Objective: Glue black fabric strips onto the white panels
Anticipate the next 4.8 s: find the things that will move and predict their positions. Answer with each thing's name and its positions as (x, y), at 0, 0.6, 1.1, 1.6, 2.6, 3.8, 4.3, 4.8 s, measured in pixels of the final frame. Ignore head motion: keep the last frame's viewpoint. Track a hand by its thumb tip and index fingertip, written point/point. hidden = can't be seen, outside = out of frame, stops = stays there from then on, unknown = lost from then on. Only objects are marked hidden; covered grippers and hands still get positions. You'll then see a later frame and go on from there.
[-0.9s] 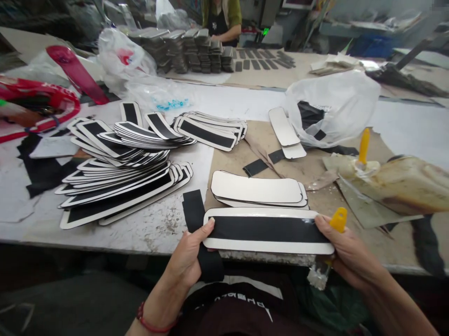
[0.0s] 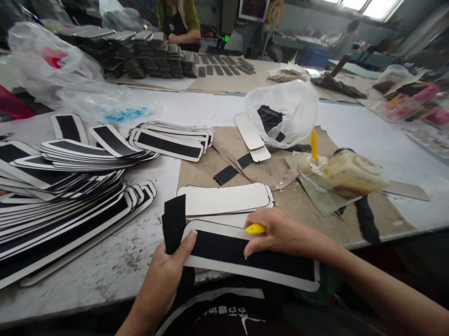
yellow-handled glue brush: (258, 229) (265, 232) (265, 223) (297, 219) (278, 171) (363, 177) (392, 243) (349, 194)
bunch of black fabric strips: (175, 229) (170, 227) (168, 227) (149, 229) (148, 178) hidden hidden (169, 185)
white panel with black stripe: (251, 256) (246, 254) (247, 247) (229, 230) (216, 181) (284, 160) (322, 207) (320, 211)
left hand: (195, 231)/(192, 218) (192, 228)/(191, 215) (189, 230)/(187, 218) (175, 227)/(173, 217) (170, 175)/(168, 184) unknown
right hand: (247, 252)/(255, 234) (250, 256)/(266, 246) (259, 241)/(268, 232) (273, 219)/(272, 229) (259, 172)/(264, 179) (340, 163)/(336, 160) (375, 217)/(363, 217) (336, 191)/(326, 190)

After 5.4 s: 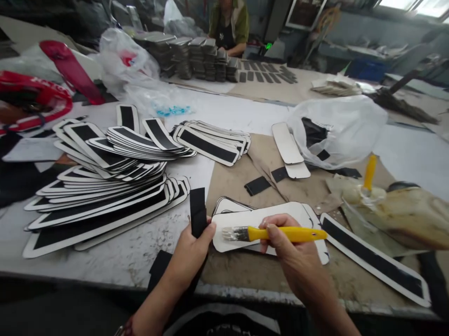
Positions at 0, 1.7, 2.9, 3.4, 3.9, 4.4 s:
yellow-handled glue brush: (275, 234) (331, 273) (387, 259) (237, 216) (236, 215) (259, 219)
bunch of black fabric strips: (199, 217) (192, 226) (183, 258) (198, 227) (199, 224) (198, 223)
black fabric strip: hidden hidden (356, 274) (255, 236) (256, 233) (254, 231)
left hand: (219, 223)/(216, 222) (202, 231)/(212, 242) (211, 264)/(209, 262) (210, 232)/(209, 240) (209, 230)/(206, 243) (215, 227)/(210, 234)
right hand: (268, 225)/(265, 228) (304, 252)/(291, 261) (336, 238)/(342, 248) (228, 228)/(239, 232) (228, 226)/(238, 231) (254, 229)/(262, 230)

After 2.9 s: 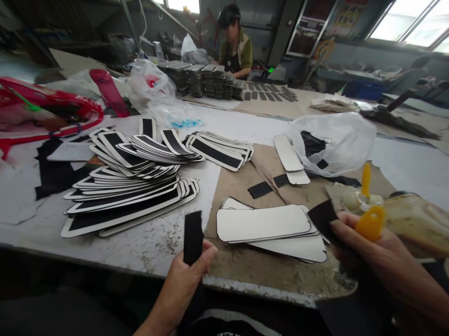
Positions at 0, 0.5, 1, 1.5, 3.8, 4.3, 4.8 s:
yellow-handled glue brush: (363, 237) (240, 210) (240, 211) (260, 215) (378, 250) (368, 258) (389, 256)
bunch of black fabric strips: (193, 243) (206, 219) (206, 217) (206, 215) hidden hidden (210, 219)
white rounded panel: (263, 223) (263, 223) (263, 223) (263, 223) (265, 237) (269, 245) (284, 237)
black fabric strip: (340, 252) (256, 228) (257, 226) (255, 225) (266, 238) (270, 245) (285, 237)
left hand: (217, 247)/(215, 249) (217, 222)/(215, 231) (216, 221)/(212, 233) (221, 219)/(216, 226) unknown
right hand: (323, 222)/(330, 233) (232, 221)/(242, 225) (232, 220)/(241, 225) (255, 223)/(263, 225) (343, 226)/(351, 250) (345, 241)/(353, 259) (362, 230)/(359, 245)

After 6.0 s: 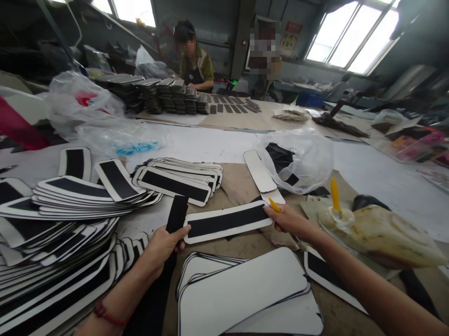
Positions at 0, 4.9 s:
yellow-handled glue brush: (278, 210) (405, 214)
right hand: (262, 210)/(272, 217) (383, 207)/(386, 209)

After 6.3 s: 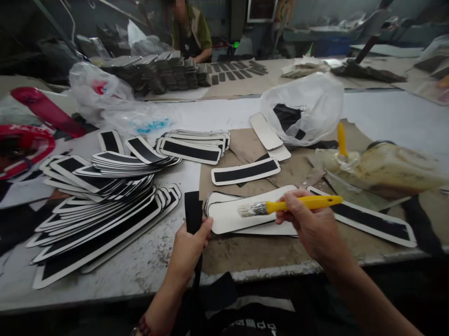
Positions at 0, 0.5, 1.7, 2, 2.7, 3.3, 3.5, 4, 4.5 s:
yellow-handled glue brush: (291, 204) (257, 213) (325, 204) (356, 222) (274, 237) (369, 204) (286, 203) (225, 201) (226, 203)
bunch of black fabric strips: (194, 217) (196, 216) (193, 219) (169, 223) (227, 253) (211, 282) (179, 233) (192, 216) (193, 213)
black fabric strip: hidden hidden hidden hidden (241, 241) (330, 237) (283, 237) (245, 218) (248, 216)
left hand: (212, 218)/(208, 224) (209, 223)/(206, 223) (210, 222)/(205, 222) (187, 222)/(191, 226) (245, 256)/(254, 263) (226, 277)/(233, 286) (199, 232)/(196, 234) (207, 218)/(205, 223) (207, 215)/(204, 223)
right hand: (288, 196)/(285, 199) (248, 205)/(252, 209) (311, 196)/(310, 200) (333, 209)/(327, 216) (248, 232)/(253, 244) (326, 192)/(321, 203) (261, 220)/(276, 225) (218, 208)/(228, 213) (219, 208)/(227, 211)

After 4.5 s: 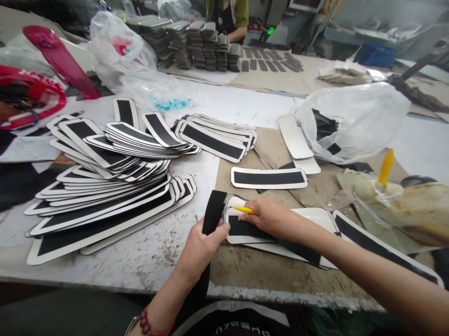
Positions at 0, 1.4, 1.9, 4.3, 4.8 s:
yellow-handled glue brush: (249, 211) (317, 214) (344, 215) (433, 274) (401, 259)
bunch of black fabric strips: (213, 217) (205, 223) (204, 223) hidden hidden
white rounded panel: (277, 226) (277, 226) (277, 226) (300, 264) (294, 255)
black fabric strip: (274, 233) (263, 229) (268, 228) (291, 257) (287, 250)
left hand: (230, 223)/(224, 230) (228, 231)/(217, 233) (226, 231)/(216, 232) unknown
right hand: (241, 215)/(248, 220) (298, 217)/(305, 218) (331, 211)/(335, 214) (394, 253)/(399, 272) (379, 246)/(369, 250)

